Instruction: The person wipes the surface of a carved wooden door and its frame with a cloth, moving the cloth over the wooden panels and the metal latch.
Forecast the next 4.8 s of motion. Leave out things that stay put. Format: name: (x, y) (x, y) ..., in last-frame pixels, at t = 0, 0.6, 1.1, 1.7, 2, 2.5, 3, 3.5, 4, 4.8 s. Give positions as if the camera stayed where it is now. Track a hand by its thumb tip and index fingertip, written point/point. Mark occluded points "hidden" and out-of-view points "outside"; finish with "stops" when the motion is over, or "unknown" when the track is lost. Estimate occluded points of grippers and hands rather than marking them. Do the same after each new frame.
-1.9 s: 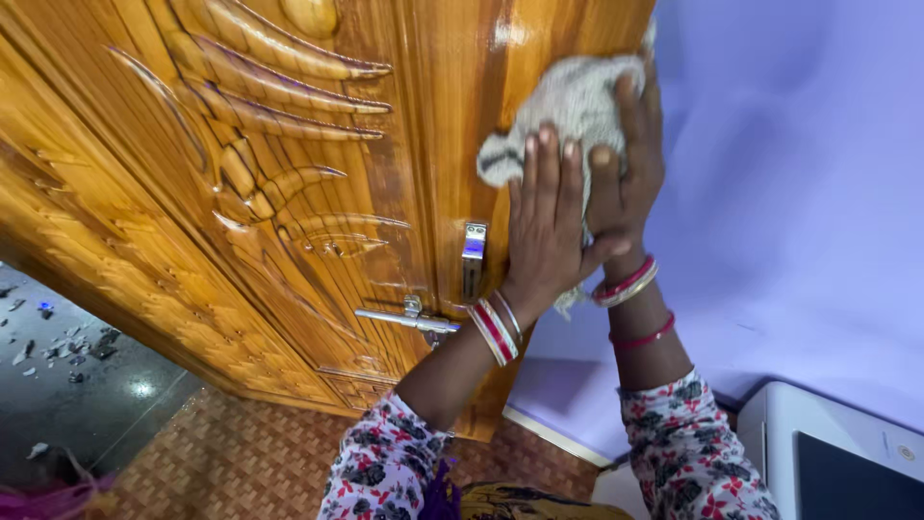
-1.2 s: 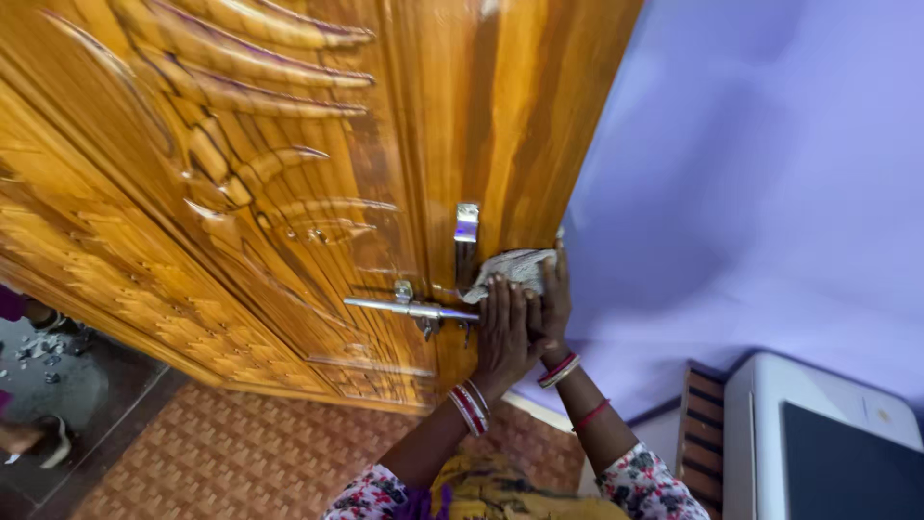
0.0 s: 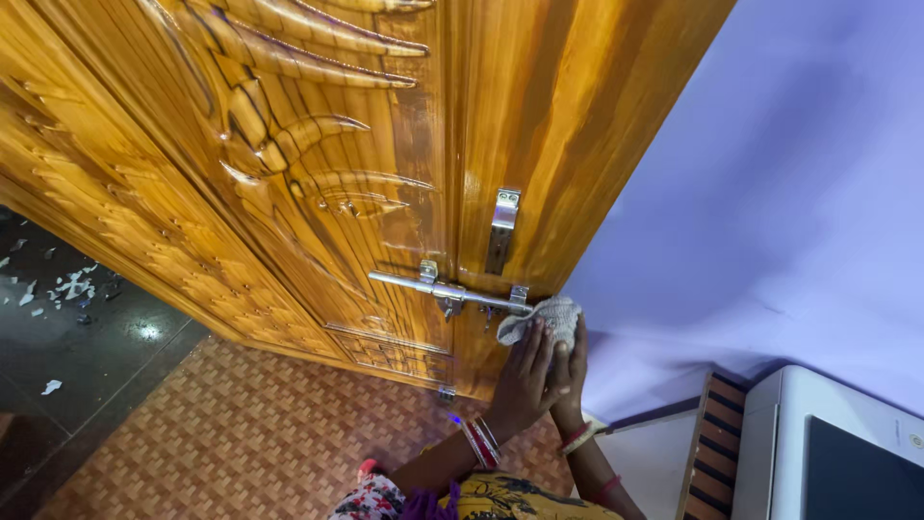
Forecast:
grey-white cleaning cloth: (546, 321) (507, 332) (473, 327) (409, 310) (399, 302) (405, 305) (428, 311) (487, 337) (539, 338) (509, 345)
left hand: (569, 385)/(549, 330) (507, 395)/(494, 345) (475, 378)/(460, 332) (391, 344)/(382, 306) (402, 337)/(391, 296) (425, 343)/(411, 298) (439, 353)/(422, 309) (505, 391)/(489, 342) (556, 399)/(537, 341) (534, 393)/(516, 348)
right hand: (562, 344)/(576, 315) (509, 346)/(530, 325) (461, 344)/(484, 325) (408, 346)/(414, 325) (407, 327)/(416, 306) (421, 325)/(439, 304) (428, 345)/(435, 322) (487, 356)/(499, 340) (535, 350)/(559, 336) (516, 358)/(527, 342)

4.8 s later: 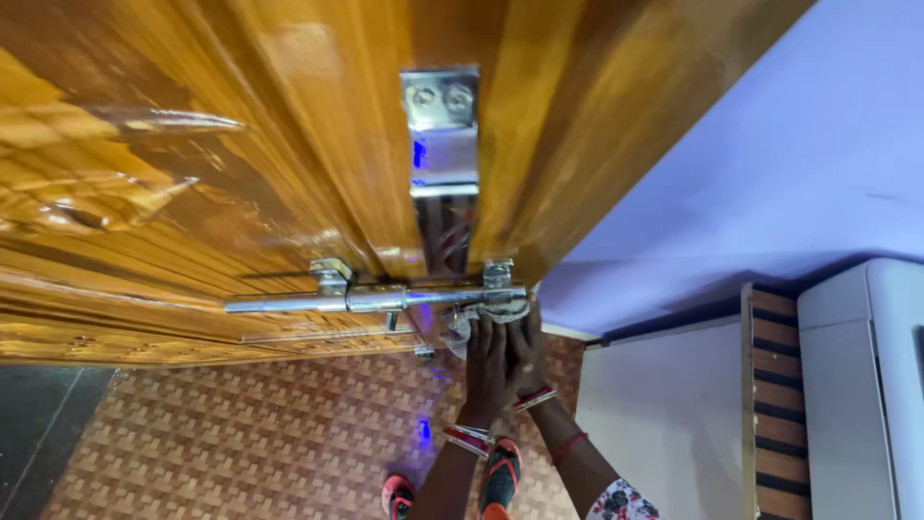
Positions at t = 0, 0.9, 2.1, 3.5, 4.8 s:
grey-white cleaning cloth: (488, 316) (478, 324) (518, 56) outside (503, 173)
left hand: (534, 367)/(497, 318) (506, 387)/(477, 324) (615, 262)/(504, 97) outside (571, 261)/(502, 179)
right hand: (500, 330)/(508, 305) (480, 363)/(490, 327) (508, 126)/(535, 42) unknown

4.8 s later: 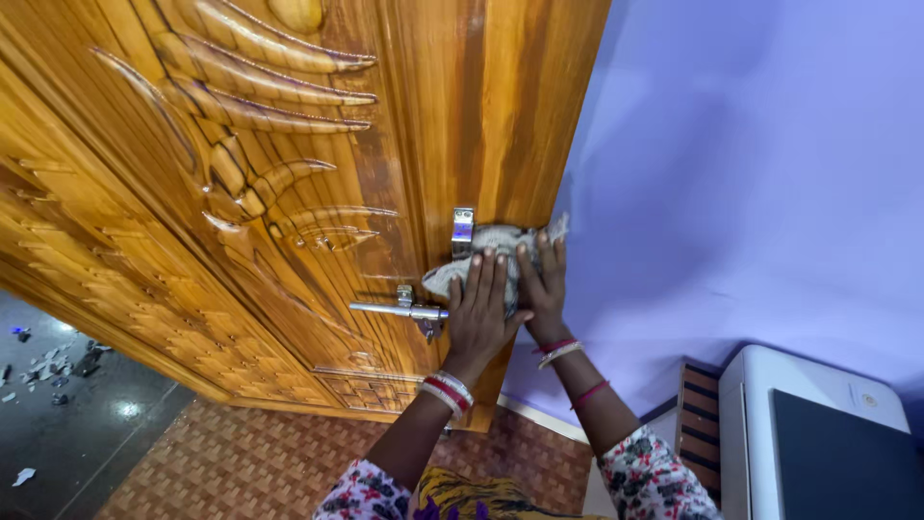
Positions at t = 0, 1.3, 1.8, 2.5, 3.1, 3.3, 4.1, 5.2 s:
grey-white cleaning cloth: (497, 254) (527, 172) (525, 129) (505, 267) (503, 262) (501, 270) (502, 264) (499, 319)
left hand: (531, 310)/(496, 258) (564, 236)/(519, 159) (582, 188)/(527, 109) (549, 305)/(509, 262) (547, 308)/(510, 260) (538, 306)/(501, 265) (536, 295)/(504, 250) (537, 350)/(514, 303)
right hand: (519, 279)/(524, 249) (548, 187)/(565, 131) (558, 144)/(578, 83) (527, 278)/(548, 243) (530, 271)/(546, 236) (525, 284)/(541, 248) (524, 277)/(530, 248) (523, 333)/(529, 310)

